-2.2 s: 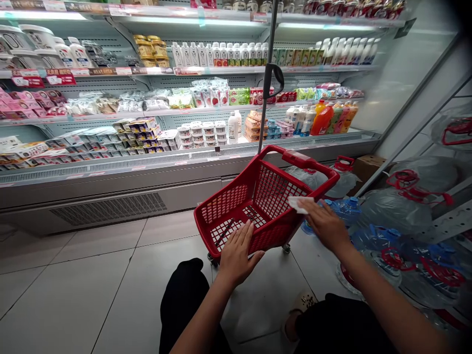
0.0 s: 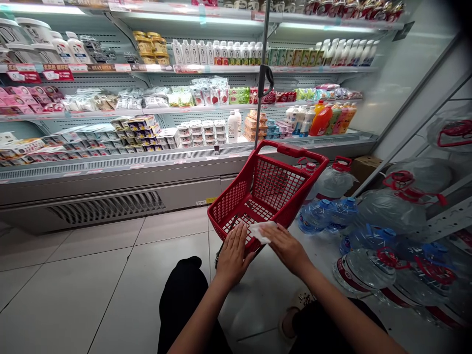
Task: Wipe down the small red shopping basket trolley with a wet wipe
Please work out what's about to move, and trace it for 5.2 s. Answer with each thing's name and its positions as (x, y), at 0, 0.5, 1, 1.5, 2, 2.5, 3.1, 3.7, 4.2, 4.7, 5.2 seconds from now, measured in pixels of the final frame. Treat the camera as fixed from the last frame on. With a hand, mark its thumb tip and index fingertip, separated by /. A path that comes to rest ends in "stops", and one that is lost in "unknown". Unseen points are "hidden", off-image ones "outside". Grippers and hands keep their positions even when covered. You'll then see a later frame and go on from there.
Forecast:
small red shopping basket trolley: (262, 199) (261, 197) (265, 197) (268, 196) (272, 199) (273, 200) (275, 201) (274, 201) (268, 198) stops
white wet wipe: (260, 231) (258, 234) (267, 241) (277, 247) (271, 238) (246, 232) (257, 244) (260, 245) (266, 245) (266, 253) (261, 242)
left hand: (252, 250)/(246, 227) (246, 240)/(244, 219) (248, 241)/(246, 220) (255, 245)/(250, 223) (263, 257)/(279, 243) (249, 245)/(252, 228) (252, 248)/(263, 238) (251, 258)/(266, 242) (260, 255)/(274, 239) (259, 263)/(276, 253) (253, 253)/(268, 240)
right hand: (271, 242)/(260, 229) (266, 243)/(255, 229) (273, 252)/(263, 237) (281, 259)/(271, 243) (268, 260)/(258, 242) (283, 254)/(279, 234) (290, 264)/(288, 242) (287, 248)/(291, 228) (287, 242)/(289, 223) (290, 243)/(290, 224) (281, 228)/(283, 211)

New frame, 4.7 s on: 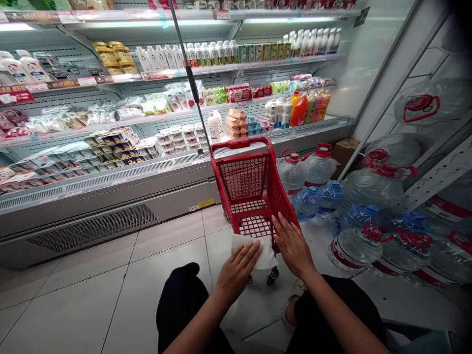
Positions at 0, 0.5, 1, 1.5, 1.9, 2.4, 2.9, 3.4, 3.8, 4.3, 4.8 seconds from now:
white wet wipe: (254, 251) (249, 241) (250, 238) (248, 238) (261, 242) (248, 218) (276, 223) (258, 211) (253, 215) (242, 214) (234, 212)
left hand: (248, 263)/(263, 249) (242, 253)/(255, 238) (252, 250)/(261, 233) (245, 248)/(251, 237) (265, 258)/(275, 244) (245, 227)/(251, 213) (266, 229)/(277, 221) (255, 221)/(264, 209) (251, 229)/(262, 214) (239, 229)/(249, 213) (232, 226)/(239, 210)
right hand: (277, 237)/(274, 218) (267, 224)/(266, 207) (267, 236)/(264, 219) (267, 246)/(265, 224) (271, 237)/(272, 216) (270, 229)/(276, 208) (276, 234)/(284, 214) (283, 233)/(299, 211) (285, 232)/(296, 210) (271, 230)/(280, 207) (266, 230)/(274, 207)

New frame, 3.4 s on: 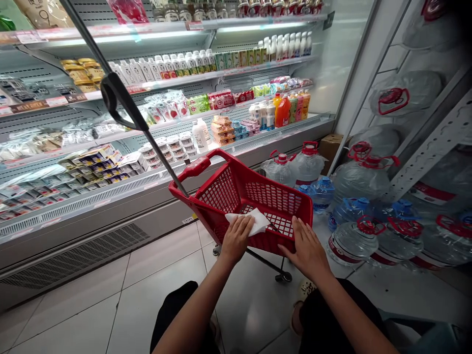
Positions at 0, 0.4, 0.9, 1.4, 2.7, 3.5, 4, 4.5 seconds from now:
small red shopping basket trolley: (245, 205) (242, 213) (239, 215) (240, 216) (249, 217) stops
white wet wipe: (250, 221) (245, 228) (234, 228) (225, 227) (227, 224) (218, 220) (221, 219) (245, 227)
left hand: (249, 233)/(256, 219) (244, 242)/(254, 226) (232, 245)/(240, 226) (224, 243)/(230, 224) (218, 235)/(223, 218) (212, 233)/(218, 216) (223, 238)/(229, 220) (237, 239)/(243, 222)
right hand: (278, 243)/(292, 217) (280, 241)/(288, 217) (266, 241)/(272, 216) (260, 241)/(265, 217) (248, 242)/(250, 217) (246, 243)/(246, 218) (245, 243)/(246, 219) (257, 240)/(255, 219)

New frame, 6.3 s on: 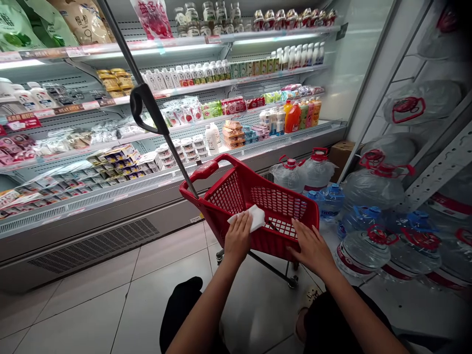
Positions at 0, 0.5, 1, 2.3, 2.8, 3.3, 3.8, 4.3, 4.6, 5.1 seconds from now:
white wet wipe: (250, 217) (262, 222) (273, 227) (295, 234) (291, 239) (284, 244) (283, 238) (289, 241) (273, 244) (273, 249)
left hand: (251, 232)/(256, 218) (263, 237)/(268, 222) (268, 239)/(273, 224) (255, 238)/(261, 219) (249, 231)/(248, 211) (262, 245)/(257, 226) (261, 263)/(261, 232) (259, 258)/(259, 230) (260, 259)/(260, 232) (255, 259)/(256, 234)
right hand: (286, 242)/(289, 218) (287, 245)/(289, 221) (285, 242)/(293, 216) (304, 247)/(294, 228) (296, 252)/(289, 235) (292, 259)/(279, 243) (284, 250)/(277, 235) (294, 255)/(280, 242) (274, 260)/(262, 247) (275, 262)/(261, 247)

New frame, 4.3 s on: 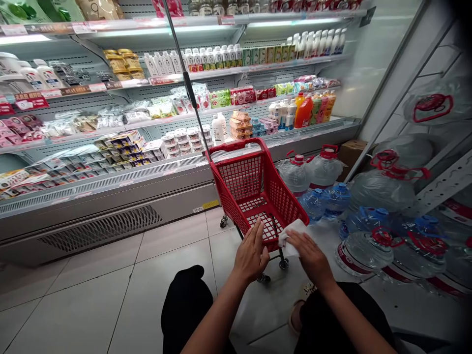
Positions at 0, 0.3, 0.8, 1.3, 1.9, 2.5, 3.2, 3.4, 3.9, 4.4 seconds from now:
white wet wipe: (294, 236) (278, 238) (277, 243) (279, 240) (271, 249) (257, 248) (245, 238) (255, 228) (256, 228) (262, 221)
left hand: (263, 250)/(265, 223) (263, 251)/(266, 225) (258, 252)/(261, 227) (251, 243)/(249, 223) (252, 257)/(258, 233) (238, 246)/(237, 227) (235, 252)/(223, 229) (231, 248)/(218, 227) (234, 244)/(221, 224) (240, 244)/(230, 223)
right hand: (298, 250)/(285, 236) (278, 253)/(266, 240) (278, 255)/(266, 240) (286, 250)/(274, 236) (283, 259)/(266, 248) (265, 257)/(247, 250) (257, 242)/(240, 235) (261, 236)/(245, 225) (266, 236)/(248, 225) (271, 229)/(254, 218)

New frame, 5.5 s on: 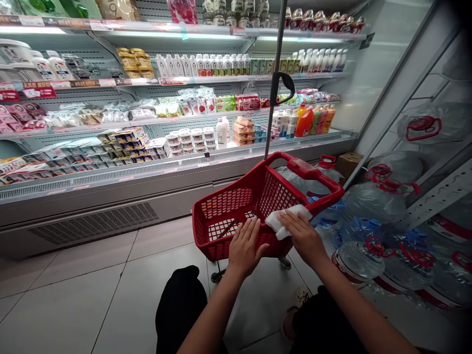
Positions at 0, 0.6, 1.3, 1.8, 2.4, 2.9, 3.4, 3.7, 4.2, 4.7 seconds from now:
small red shopping basket trolley: (257, 210) (257, 211) (258, 210) (260, 207) (259, 205) (253, 203) (248, 201) (248, 201) (248, 198) (251, 198)
white wet wipe: (286, 219) (310, 209) (290, 219) (301, 209) (293, 206) (281, 206) (268, 211) (253, 225) (249, 232) (267, 229)
left hand: (264, 244)/(258, 220) (266, 249)/(262, 224) (270, 247)/(264, 223) (279, 242)/(271, 218) (282, 241)/(270, 218) (254, 246)/(246, 225) (255, 250)/(246, 226) (249, 248)/(240, 224) (241, 242)/(237, 222) (248, 247)/(245, 225)
right hand: (300, 228)/(284, 212) (322, 223)/(305, 204) (303, 231)/(287, 214) (309, 224)/(295, 206) (302, 219)/(287, 203) (288, 218)/(274, 203) (275, 222)/(260, 210) (265, 233)/(249, 222) (262, 241)/(244, 231) (271, 248)/(255, 235)

